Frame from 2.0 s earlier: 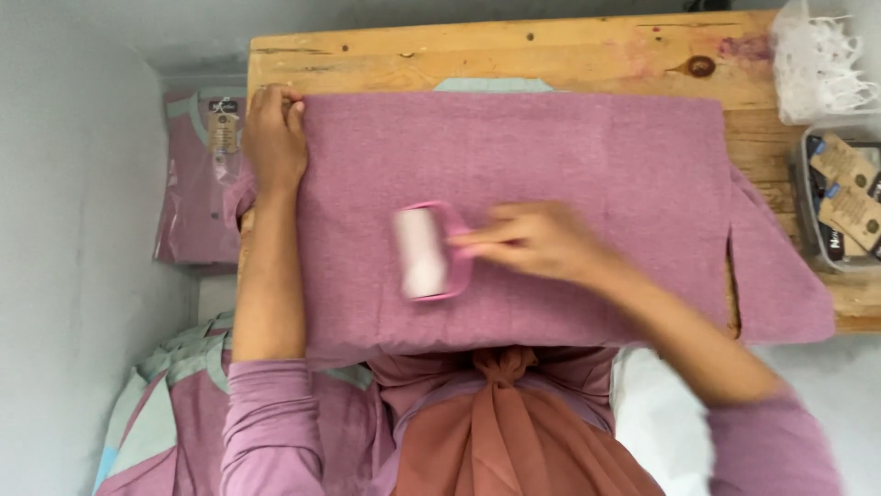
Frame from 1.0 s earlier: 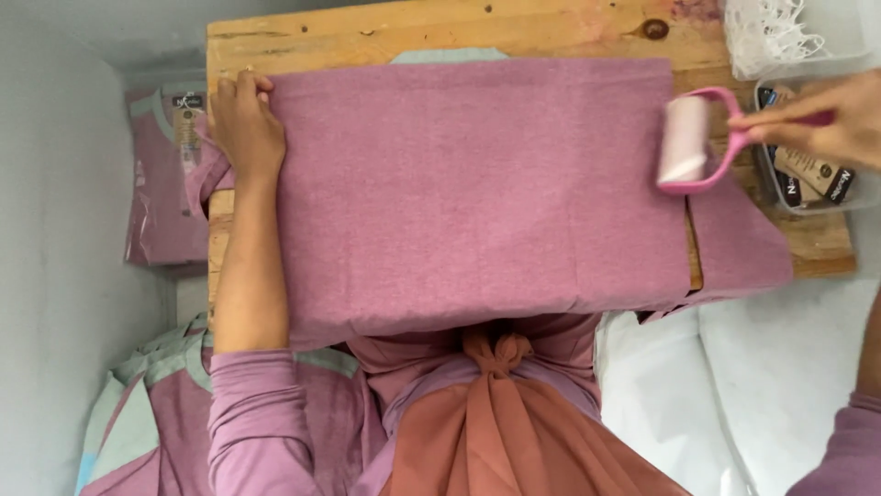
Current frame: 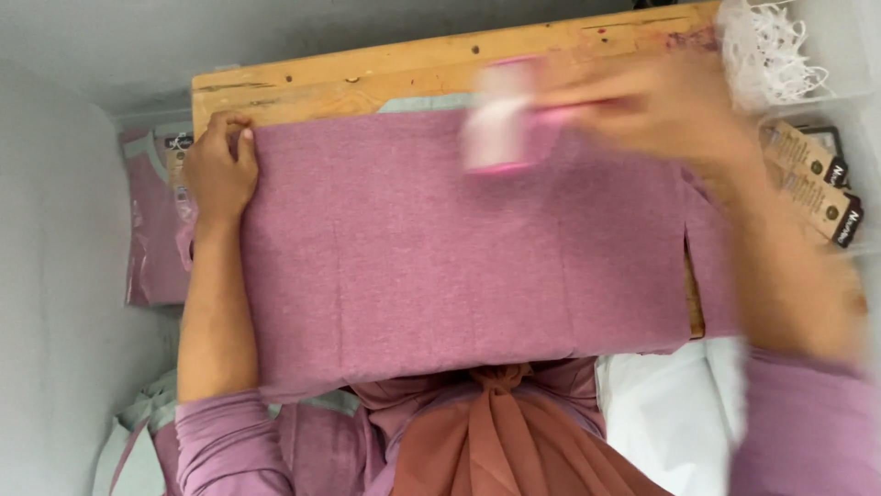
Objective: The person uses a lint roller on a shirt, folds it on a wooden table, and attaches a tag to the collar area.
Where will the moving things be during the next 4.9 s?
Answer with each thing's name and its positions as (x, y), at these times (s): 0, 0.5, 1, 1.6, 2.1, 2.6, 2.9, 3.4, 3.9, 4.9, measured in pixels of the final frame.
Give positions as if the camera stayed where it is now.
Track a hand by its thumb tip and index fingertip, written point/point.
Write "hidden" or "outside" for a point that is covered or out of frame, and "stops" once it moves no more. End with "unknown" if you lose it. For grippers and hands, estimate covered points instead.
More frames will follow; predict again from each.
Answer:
pink lint roller: (518, 116) (376, 179) (638, 76) (551, 42) (652, 172) (493, 240) (735, 236) (642, 288) (416, 301) (365, 229)
mauve shirt with grey-green yoke: (468, 241) (462, 236) (461, 235) (453, 225) stops
left hand: (244, 134)/(247, 121) (243, 133)/(243, 128) (254, 142)/(245, 138) (240, 119)/(218, 97) (240, 127)/(226, 103) (246, 118)/(233, 95) (244, 120)/(235, 102) (241, 130)/(228, 107) (170, 347)/(155, 330) (257, 296)/(236, 285)
right hand: (570, 132)/(543, 117) (416, 180)/(389, 179) (650, 133)/(665, 122) (562, 76)/(588, 70) (675, 171)/(686, 182) (521, 232)/(550, 251) (746, 229)/(769, 243) (673, 283)/(676, 298) (466, 317)/(437, 302) (397, 249)/(392, 239)

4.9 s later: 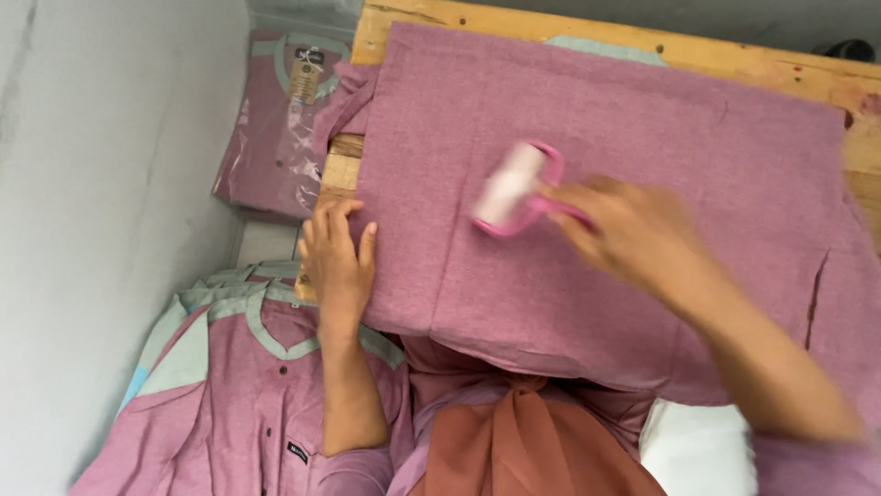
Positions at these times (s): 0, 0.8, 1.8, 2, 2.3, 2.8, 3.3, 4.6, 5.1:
pink lint roller: (523, 192) (581, 195) (790, 171) (837, 167) (671, 93) (714, 267) (834, 336) (760, 249) (597, 285)
left hand: (374, 225)/(359, 208) (374, 100)/(376, 89) (404, 44)/(388, 49) (401, 42)/(388, 51) (403, 42)/(389, 43) (401, 39)/(385, 49) (413, 58)/(397, 35) (462, 108)/(455, 62) (458, 108)/(455, 66)
right hand: (551, 221)/(545, 209) (616, 231)/(599, 196) (834, 188)/(823, 179) outside/(861, 155) (709, 133)/(705, 101) (777, 313)/(753, 279) (863, 370)/(874, 330) (800, 250)/(798, 284) (637, 284)/(652, 306)

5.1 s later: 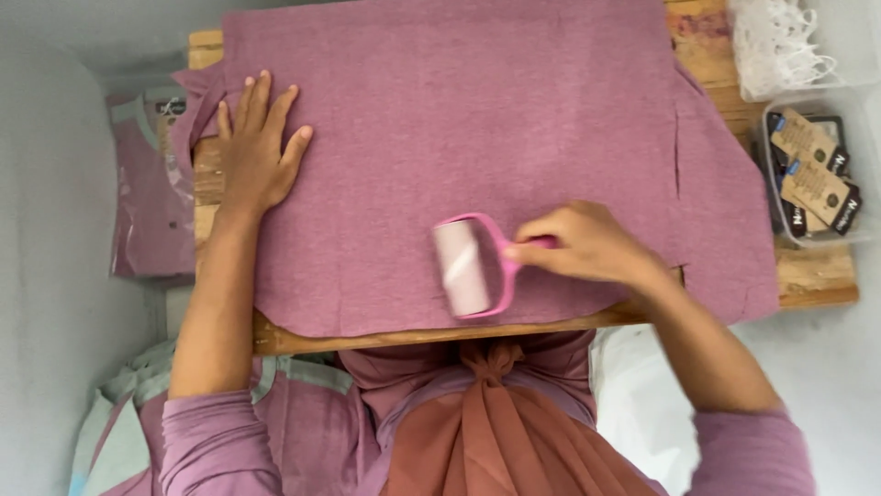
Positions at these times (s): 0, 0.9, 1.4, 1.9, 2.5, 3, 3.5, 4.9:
pink lint roller: (480, 265) (291, 264) (403, 276) (230, 278) (364, 208) (317, 192) (282, 88) (447, 36)
left hand: (307, 129)/(294, 88) (551, 346)/(550, 344) (546, 346)/(542, 346) (548, 351)/(562, 340) (544, 357)/(558, 337) (535, 376)/(562, 336) (539, 387)/(557, 347) (231, 76)/(249, 34)
right hand: (512, 254)/(536, 270) (328, 277)/(309, 270) (446, 303)/(406, 281) (286, 302)/(244, 275) (418, 230)/(382, 210) (367, 221)/(334, 196) (322, 115)/(301, 92) (485, 41)/(468, 23)

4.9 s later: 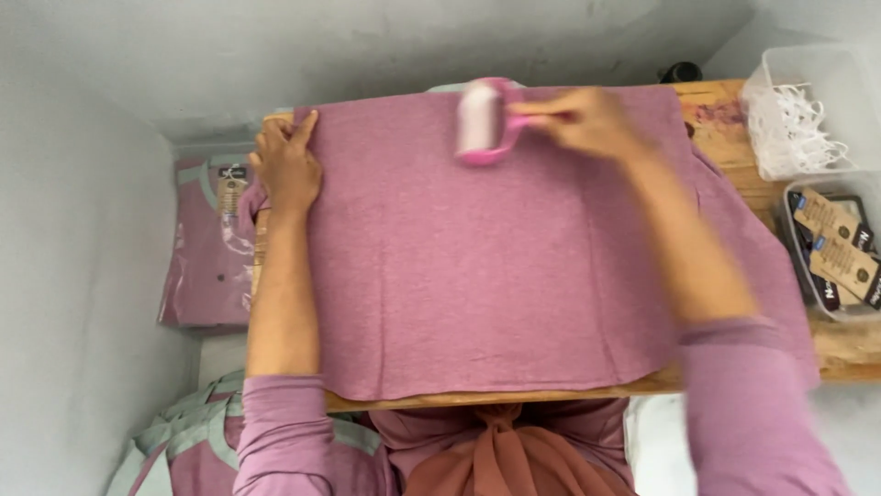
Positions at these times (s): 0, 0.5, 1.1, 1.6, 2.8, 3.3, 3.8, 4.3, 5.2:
pink lint roller: (493, 121) (597, 131) (656, 324) (542, 87) (642, 150) (568, 308) (687, 349) (518, 229) (538, 108)
right hand: (527, 126)/(511, 111) (652, 158)/(624, 130) (690, 376)/(676, 331) (558, 106)/(553, 89) (661, 189)/(653, 158) (635, 349)/(609, 318) (754, 376)/(714, 343) (558, 270)/(543, 235) (547, 138)/(549, 122)

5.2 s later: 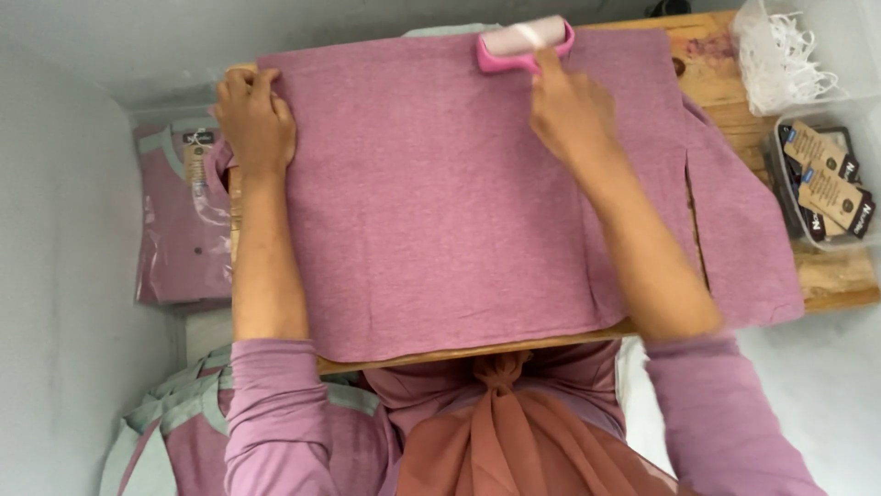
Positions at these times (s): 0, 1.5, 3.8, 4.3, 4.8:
pink lint roller: (527, 47) (852, 170) (808, 151) stops
mauve shirt with grey-green yoke: (485, 193) (485, 193) (339, 220) (434, 187) (491, 167)
left hand: (268, 100)/(274, 77) (256, 265)/(257, 247) (172, 55)/(177, 62) unknown
right hand: (538, 81)/(539, 64) (851, 244)/(854, 231) (683, 215)/(651, 185) unknown

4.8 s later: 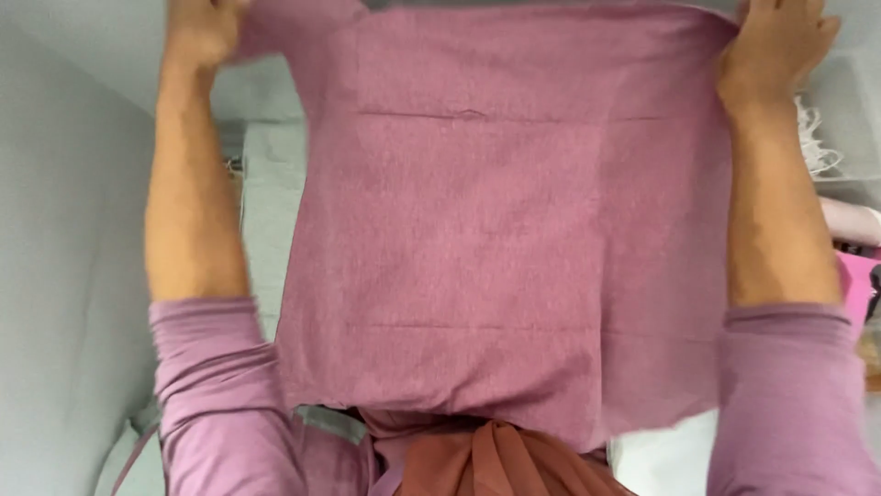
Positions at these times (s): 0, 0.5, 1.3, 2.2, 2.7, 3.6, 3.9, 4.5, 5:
mauve shirt with grey-green yoke: (502, 220) (501, 256) (495, 247) (503, 244) (505, 255) (504, 235) (487, 237) (504, 254) (504, 257)
right hand: (761, 50)/(751, 14) (626, 343)/(655, 293) (437, 351)/(436, 293) (706, 418)/(702, 386) (815, 378)/(795, 365) (731, 347)/(730, 336) (749, 367)/(765, 352) unknown

